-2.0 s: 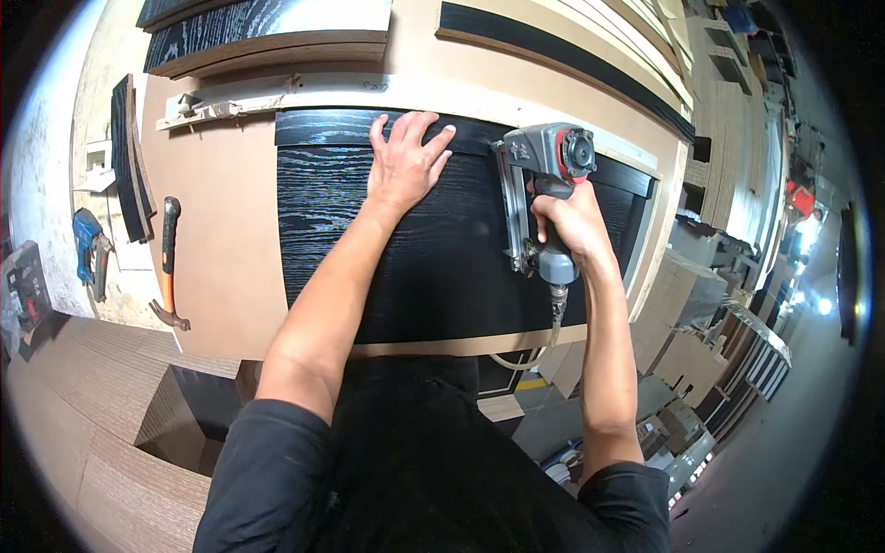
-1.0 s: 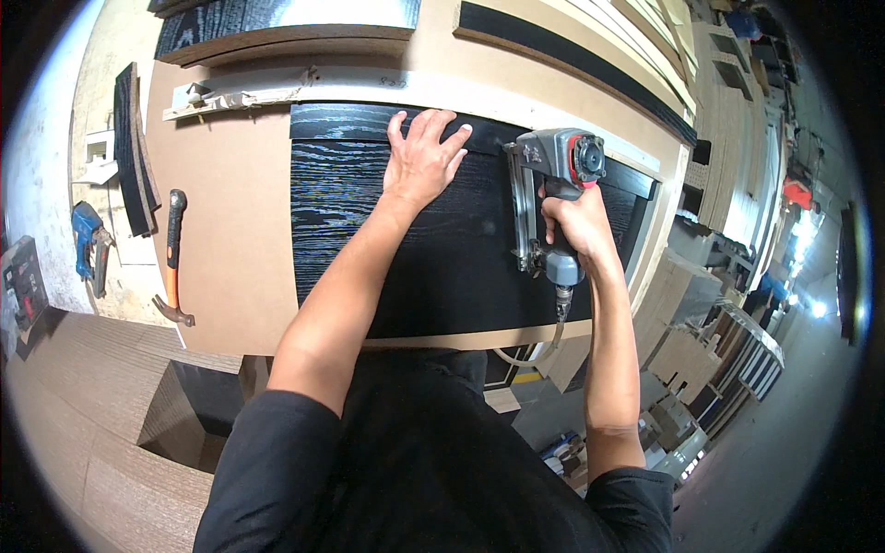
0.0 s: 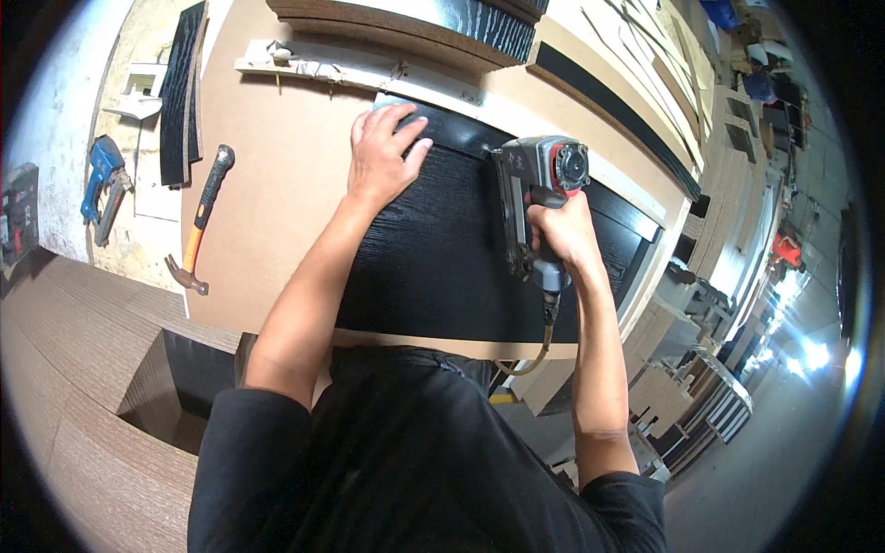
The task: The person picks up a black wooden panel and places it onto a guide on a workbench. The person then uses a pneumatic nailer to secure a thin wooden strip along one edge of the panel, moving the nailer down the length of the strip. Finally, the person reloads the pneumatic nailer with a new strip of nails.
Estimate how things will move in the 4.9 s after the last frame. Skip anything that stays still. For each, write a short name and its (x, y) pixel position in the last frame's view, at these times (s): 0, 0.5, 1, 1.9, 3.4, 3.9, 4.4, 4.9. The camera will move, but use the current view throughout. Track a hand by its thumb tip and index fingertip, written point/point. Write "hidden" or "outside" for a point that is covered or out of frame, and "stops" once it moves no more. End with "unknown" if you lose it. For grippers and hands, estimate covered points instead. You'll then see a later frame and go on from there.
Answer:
grey pneumatic nailer: (536, 198) (475, 162) (458, 151) (458, 153) (494, 306) (486, 302) (485, 277) (478, 211)
short black wooden strip: hidden hidden hidden hidden (375, 187) (379, 142) (387, 152) (388, 150)
left hand: (424, 141)/(422, 119) (380, 113)/(379, 108) (380, 114)/(382, 112) (378, 114)/(382, 110) (390, 228)/(344, 196) (399, 174)/(363, 139) (411, 178)/(372, 143) (412, 178)/(370, 143)
right hand: (533, 213)/(531, 212) (473, 184)/(475, 185) (456, 172)/(458, 166) (453, 171)/(463, 169) (490, 326)/(491, 325) (480, 322)/(486, 304) (478, 308)/(479, 298) (478, 230)/(475, 196)

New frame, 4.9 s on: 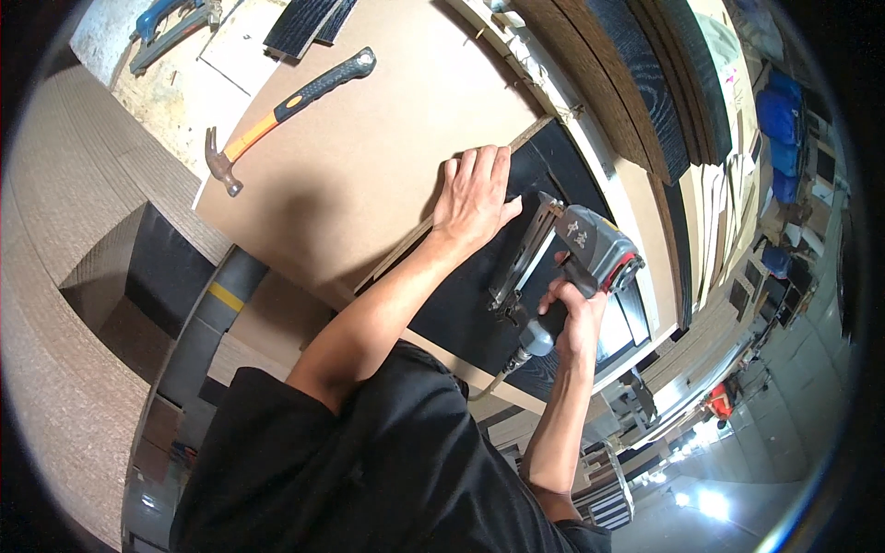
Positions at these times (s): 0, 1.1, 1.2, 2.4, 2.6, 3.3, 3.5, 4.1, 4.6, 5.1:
grey pneumatic nailer: (564, 270) (577, 251) (577, 248) (537, 317) (533, 328) (497, 395) (494, 431) (454, 451) (372, 430) (104, 212)
short black wooden strip: (523, 169) (520, 173) (519, 173) (461, 215) (468, 207) (379, 305) (379, 305) hidden hidden hidden
left hand: (518, 202)/(506, 148) (513, 200)/(506, 148) (513, 200)/(506, 148) (457, 249)/(441, 200) (459, 243)/(448, 195) (454, 435)/(537, 342) (403, 475)/(535, 418) (340, 455)/(470, 449) (354, 463)/(408, 423) (88, 159)/(94, 161)
right hand: (557, 286)/(566, 254) (565, 271)/(574, 234) (564, 269)/(573, 232) (524, 333)/(527, 322) (516, 346)/(520, 343) (542, 431)/(559, 419) (554, 456)/(494, 424) (506, 457)/(449, 453) (432, 456)/(417, 418) (349, 294)/(381, 265)

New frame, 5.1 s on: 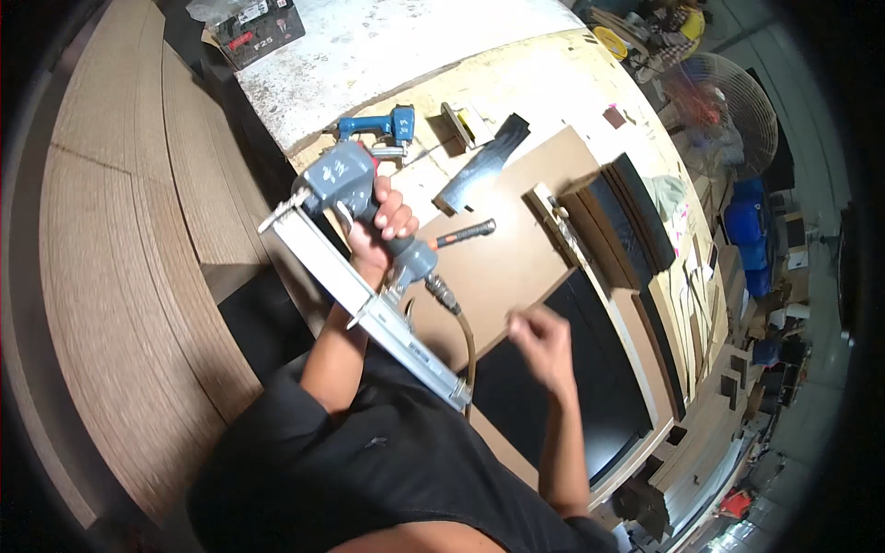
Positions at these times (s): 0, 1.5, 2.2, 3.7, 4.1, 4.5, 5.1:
grey pneumatic nailer: (359, 235) (308, 267) (304, 282) (294, 317) stops
yellow strip of nails: hidden (482, 116) (480, 113) (433, 177) (448, 191) (434, 183) (425, 209)
left hand: (370, 195)/(375, 200) (309, 237)/(322, 241) (303, 249)/(317, 250) (296, 280)/(303, 283) (300, 283)/(306, 283) (296, 282)/(305, 282) (293, 278)/(303, 285)
right hand: (510, 325)/(512, 325) (474, 121)/(492, 123) (480, 112)/(487, 113) (426, 181)/(441, 192) (441, 184)/(444, 190) (430, 183)/(433, 185) (432, 221)/(447, 209)

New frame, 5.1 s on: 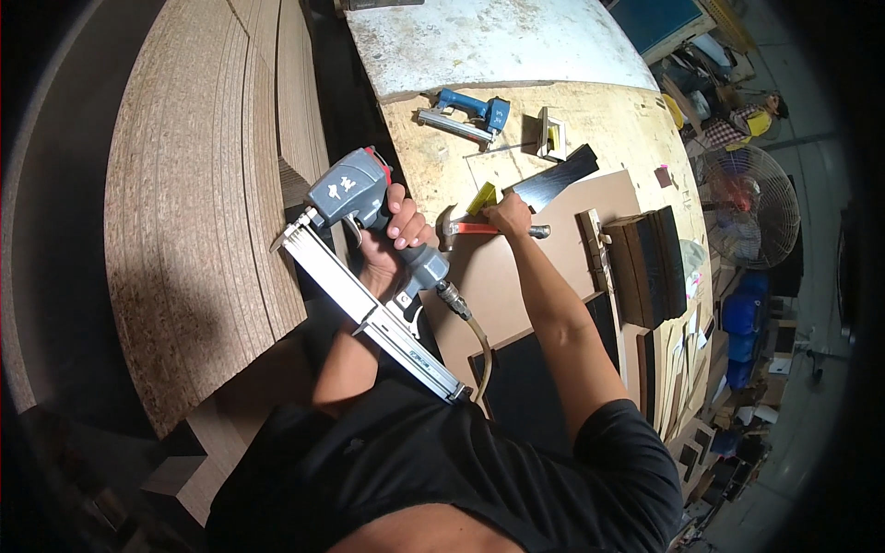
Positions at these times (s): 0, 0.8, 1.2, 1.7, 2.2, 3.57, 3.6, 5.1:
grey pneumatic nailer: (365, 242) (561, 232) (572, 303) (594, 402) (564, 432) (592, 490) (587, 487) (550, 444)
yellow strip of nails: (485, 198) (482, 252) (510, 297) (535, 379) (530, 378) hidden hidden hidden
left hand: (382, 203)/(390, 213) (569, 226)/(583, 242) (569, 289)/(592, 305) (586, 363)/(606, 382) (600, 375)/(602, 383) (604, 437)/(604, 448) (602, 438)/(600, 443) (575, 318)/(587, 286)
right hand: (489, 210)/(504, 205) (491, 276)/(504, 265) (506, 327)/(518, 322) (484, 424)/(530, 383) outside/(547, 520) (546, 519)/(571, 504) (548, 511)/(569, 505) (561, 456)/(553, 436)

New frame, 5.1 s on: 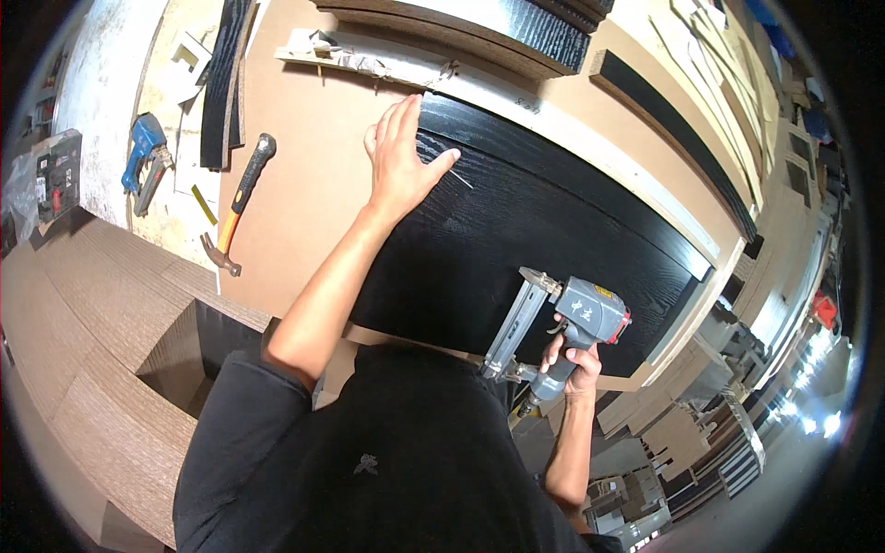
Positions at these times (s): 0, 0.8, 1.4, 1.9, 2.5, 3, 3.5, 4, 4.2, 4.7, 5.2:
grey pneumatic nailer: (556, 332) (540, 309) (542, 309) (541, 307) (545, 297) (530, 300) stops
left hand: (449, 150)/(416, 96) (429, 152)/(429, 88) (437, 157)/(430, 99) (433, 151)/(430, 97) (431, 152)/(425, 94) (416, 162)/(420, 101) (418, 162)/(418, 97) (417, 159)/(418, 92) (419, 164)/(413, 92) (429, 159)/(421, 94) (439, 153)/(433, 98)
right hand: (571, 354)/(557, 316) (560, 325)/(536, 302) (559, 323)/(535, 302) (559, 318)/(536, 299) (571, 305)/(581, 296) (459, 159)/(478, 108) (450, 157)/(466, 111) (447, 147)/(460, 99) (444, 145)/(459, 103) (442, 148)/(462, 104) (439, 144)/(452, 99)

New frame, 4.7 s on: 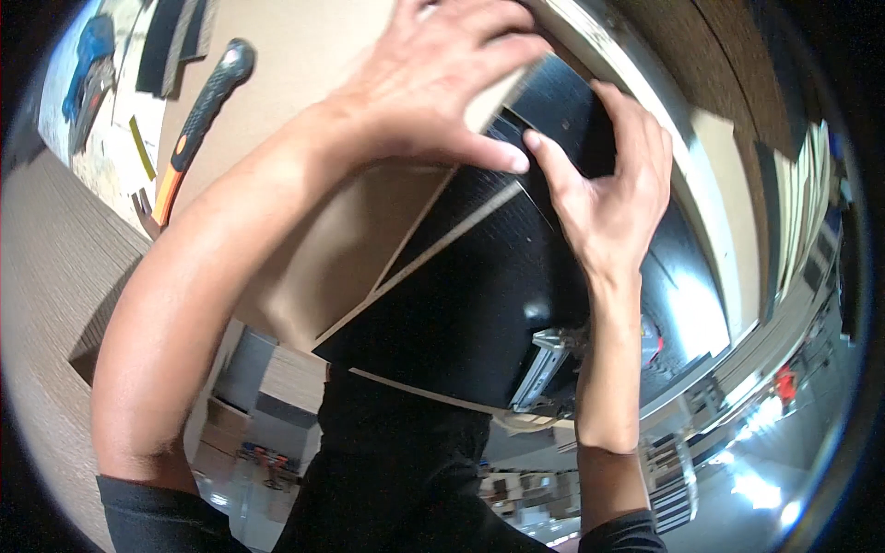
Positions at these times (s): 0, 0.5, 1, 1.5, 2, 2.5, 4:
short black wooden strip: (436, 274) (436, 274) (436, 274) (436, 274) (436, 274) (425, 276) (458, 227)
left hand: (511, 146)/(536, 43) (529, 142)/(550, 56) (527, 141)/(540, 64) (514, 151)/(542, 42) (491, 108)/(485, 14) (492, 193)/(447, 124) (463, 198)/(422, 143)
right hand: (541, 139)/(600, 87) (540, 132)/(588, 73) (540, 132)/(590, 75) (603, 252)/(659, 209) (588, 401)/(608, 398) (588, 376)/(617, 376) (590, 377)/(614, 365)

